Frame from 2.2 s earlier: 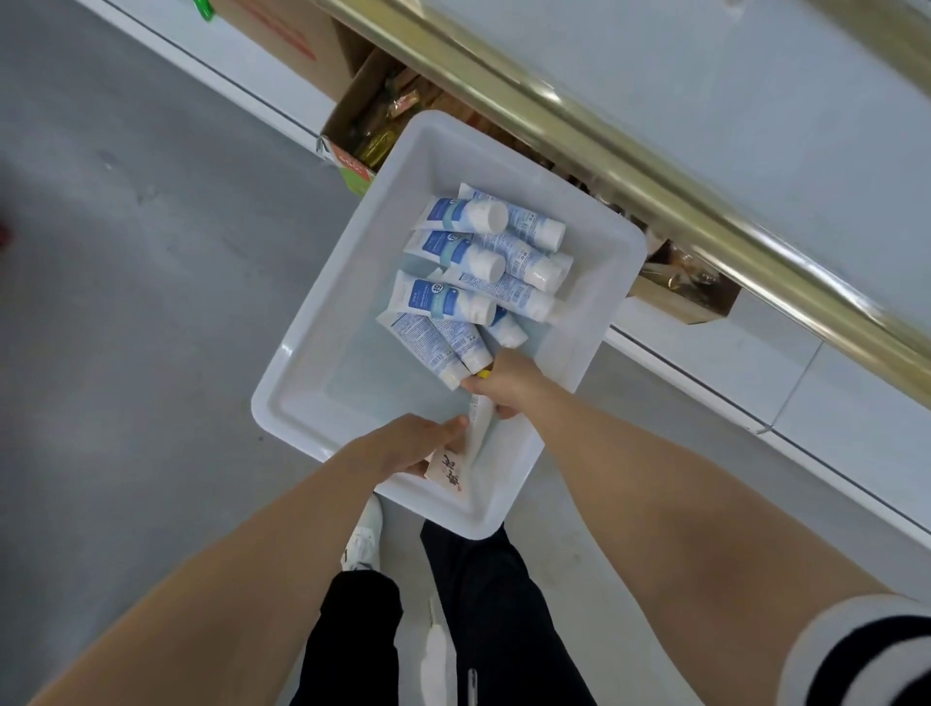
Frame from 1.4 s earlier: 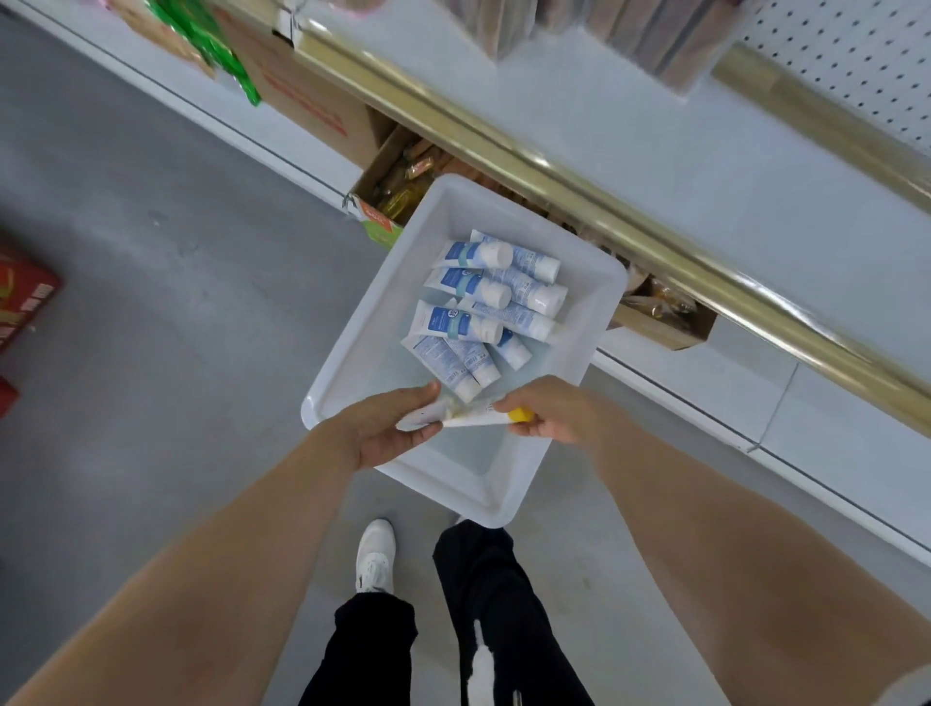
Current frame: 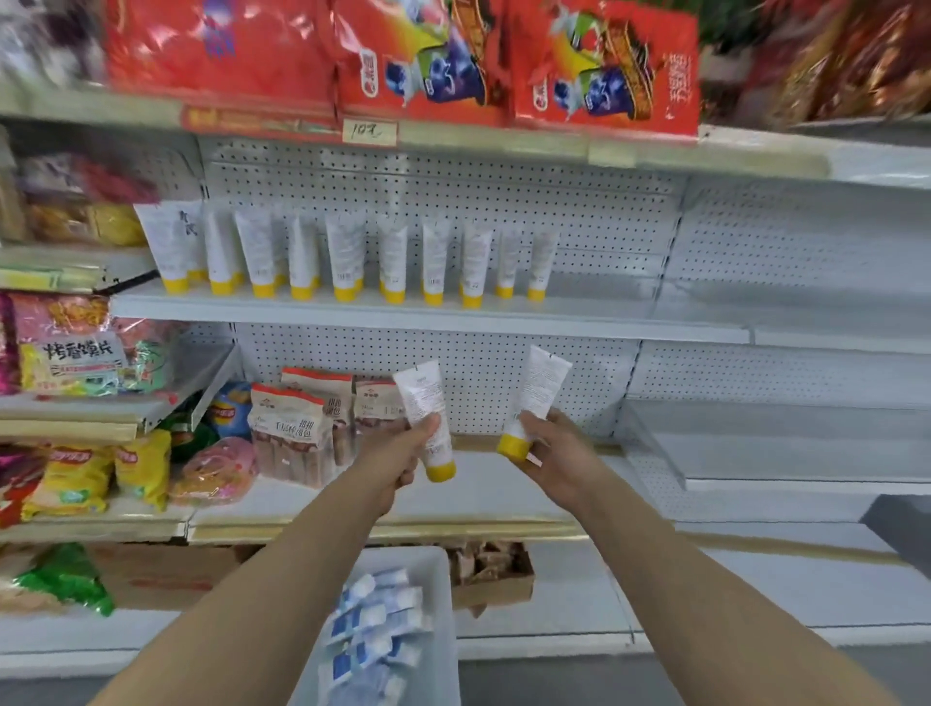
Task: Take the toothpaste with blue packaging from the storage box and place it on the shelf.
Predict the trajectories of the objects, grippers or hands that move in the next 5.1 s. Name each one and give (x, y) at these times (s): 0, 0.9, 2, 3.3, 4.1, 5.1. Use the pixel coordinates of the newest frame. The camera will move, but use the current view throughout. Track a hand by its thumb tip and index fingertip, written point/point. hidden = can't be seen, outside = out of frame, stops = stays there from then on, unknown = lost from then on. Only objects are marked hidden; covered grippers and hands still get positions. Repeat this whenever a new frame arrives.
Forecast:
white toothpaste tube with yellow cap: (426, 418) (515, 265) stops
white toothpaste tube with yellow cap: (534, 403) (565, 268) (552, 268) stops
blue and white toothpaste tube: (396, 624) (396, 624) (396, 624) (396, 624) (396, 624) (382, 651)
left hand: (435, 421)/(433, 430) (525, 265)/(517, 278) (524, 287)/(515, 289) (373, 404)/(335, 384) (363, 572)/(338, 572) (364, 634)/(336, 675)
right hand: (520, 419)/(520, 410) (553, 281)/(566, 268) (542, 286)/(552, 280) (415, 403)/(443, 370) (398, 570)/(419, 560) (375, 646)/(394, 649)

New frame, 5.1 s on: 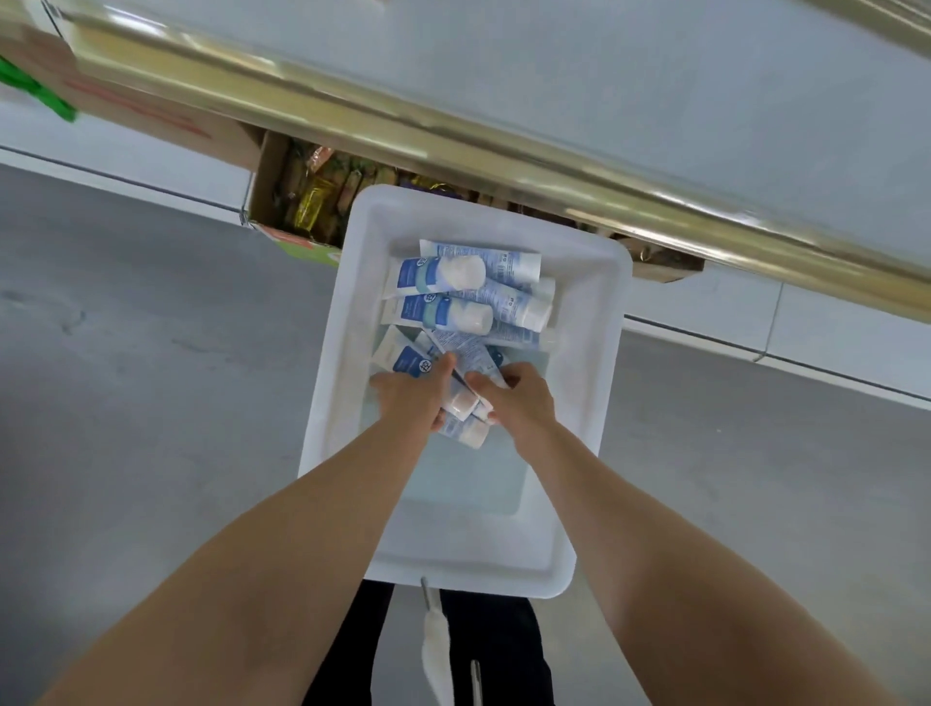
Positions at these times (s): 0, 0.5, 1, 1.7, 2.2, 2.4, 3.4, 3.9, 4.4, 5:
blue and white toothpaste tube: (422, 371) (427, 383) (476, 441) hidden hidden hidden hidden hidden hidden hidden
blue and white toothpaste tube: (473, 364) (491, 380) (580, 416) hidden hidden hidden hidden hidden hidden hidden
left hand: (452, 353)/(405, 382) (460, 370)/(432, 393) (505, 454)/(497, 442) unknown
right hand: (468, 375)/(493, 376) (494, 395)/(503, 397) (586, 437)/(582, 450) unknown

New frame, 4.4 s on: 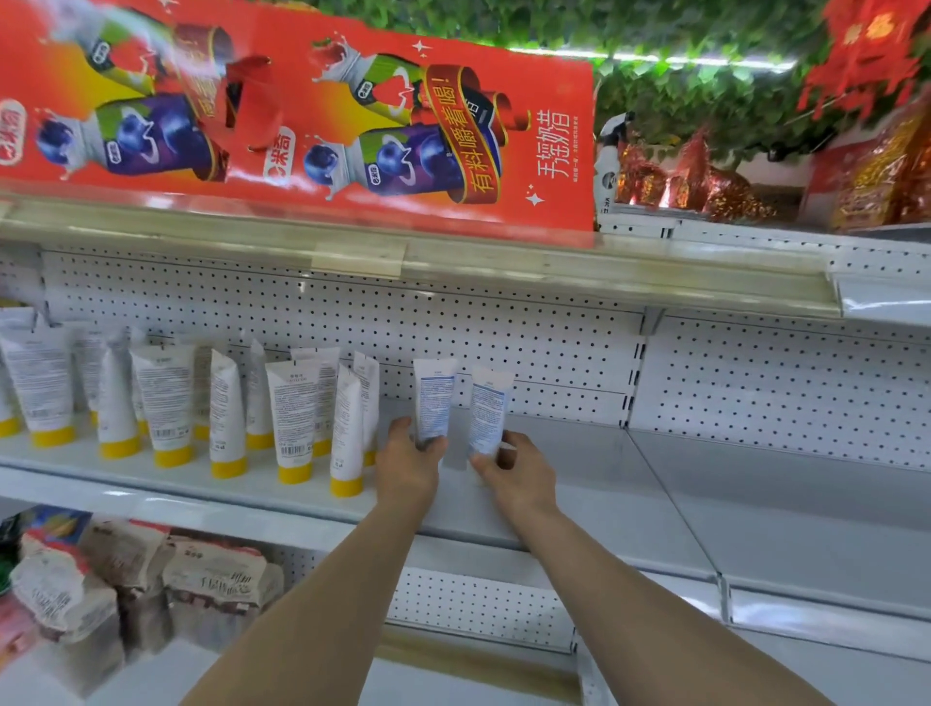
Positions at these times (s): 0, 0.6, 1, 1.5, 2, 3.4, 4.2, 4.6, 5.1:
left hand: (445, 440)/(418, 423) (318, 577)/(284, 475) outside outside outside outside outside outside outside
right hand: (473, 454)/(495, 436) (381, 582)/(446, 492) outside outside outside outside outside outside outside

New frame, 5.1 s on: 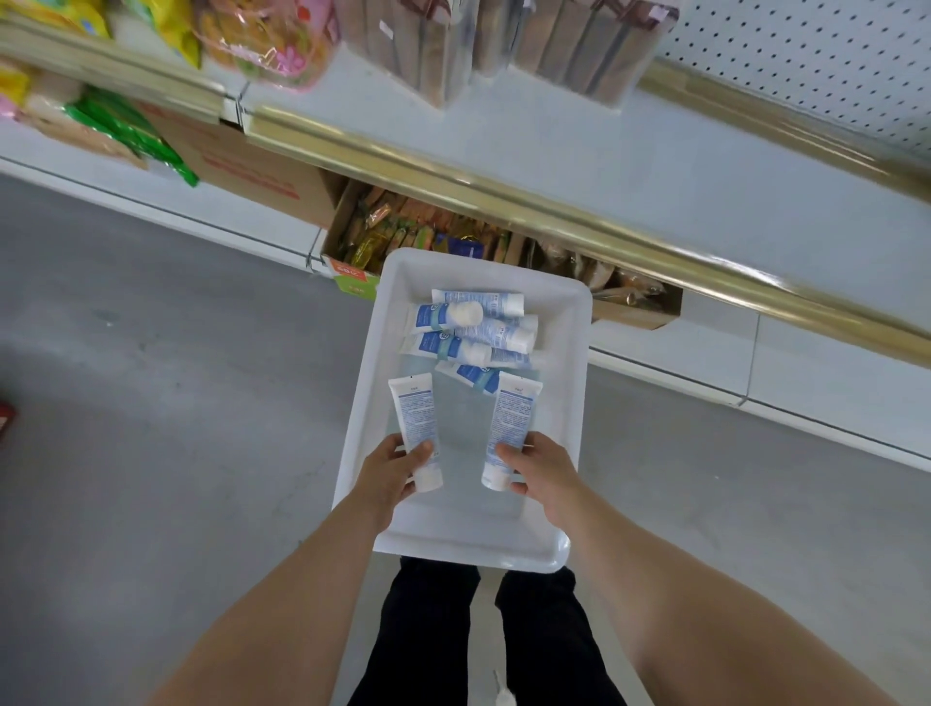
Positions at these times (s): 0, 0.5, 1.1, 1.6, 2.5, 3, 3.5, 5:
blue and white toothpaste tube: (417, 429) (609, 207) hidden hidden hidden hidden hidden hidden
blue and white toothpaste tube: (509, 428) (812, 225) hidden hidden hidden hidden hidden hidden
left hand: (433, 442)/(426, 436) (630, 251)/(605, 231) unknown
right hand: (497, 445)/(505, 440) (763, 268)/(762, 261) unknown

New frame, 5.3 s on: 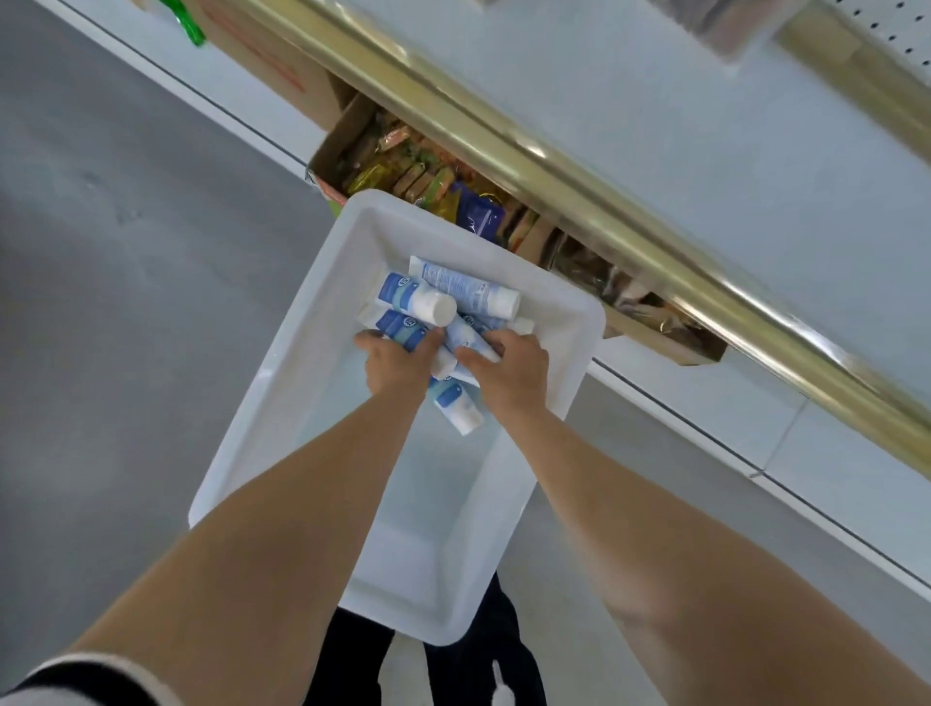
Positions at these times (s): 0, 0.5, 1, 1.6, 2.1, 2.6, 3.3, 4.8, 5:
blue and white toothpaste tube: (410, 336) (381, 420) (446, 616) hidden hidden hidden hidden hidden hidden
blue and white toothpaste tube: (473, 344) (460, 395) (711, 695) hidden hidden hidden hidden hidden hidden
left hand: (444, 328)/(390, 339) (412, 415)/(381, 417) (473, 481)/(494, 484) unknown
right hand: (458, 348)/(477, 350) (465, 394)/(472, 412) (655, 554)/(629, 532) unknown

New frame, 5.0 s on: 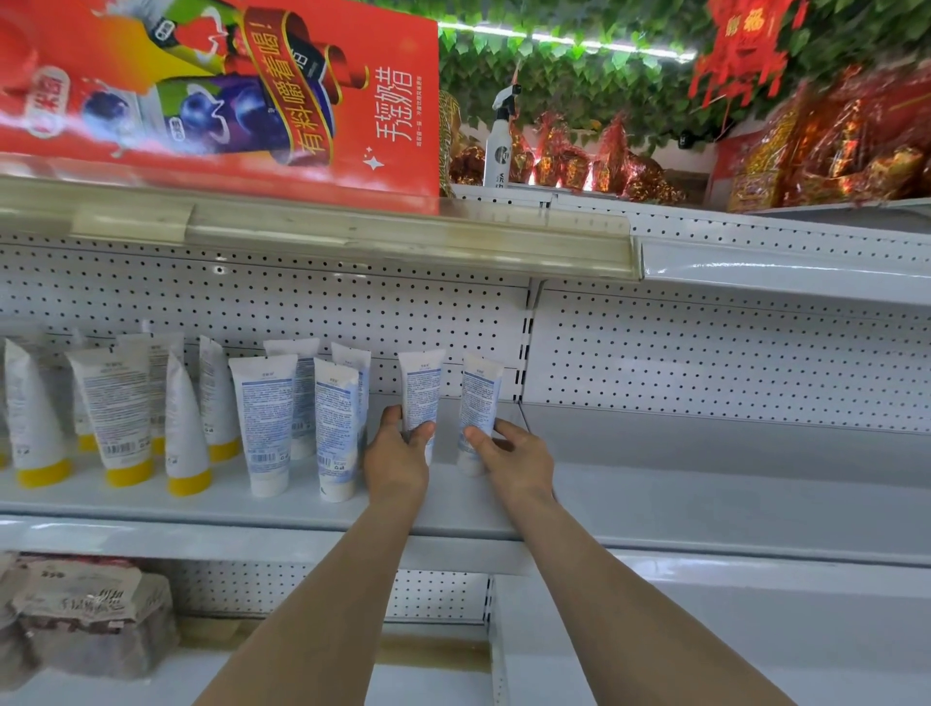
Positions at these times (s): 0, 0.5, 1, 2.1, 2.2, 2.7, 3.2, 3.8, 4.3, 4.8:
blue and white toothpaste tube: outside outside outside outside outside outside outside outside outside (224, 685)
left hand: (427, 422)/(412, 414) (455, 448)/(410, 441) (127, 669)/(66, 529) outside outside outside outside outside outside outside
right hand: (469, 427)/(476, 417) (474, 434)/(511, 425) (255, 646)/(333, 478) outside outside outside outside outside outside outside

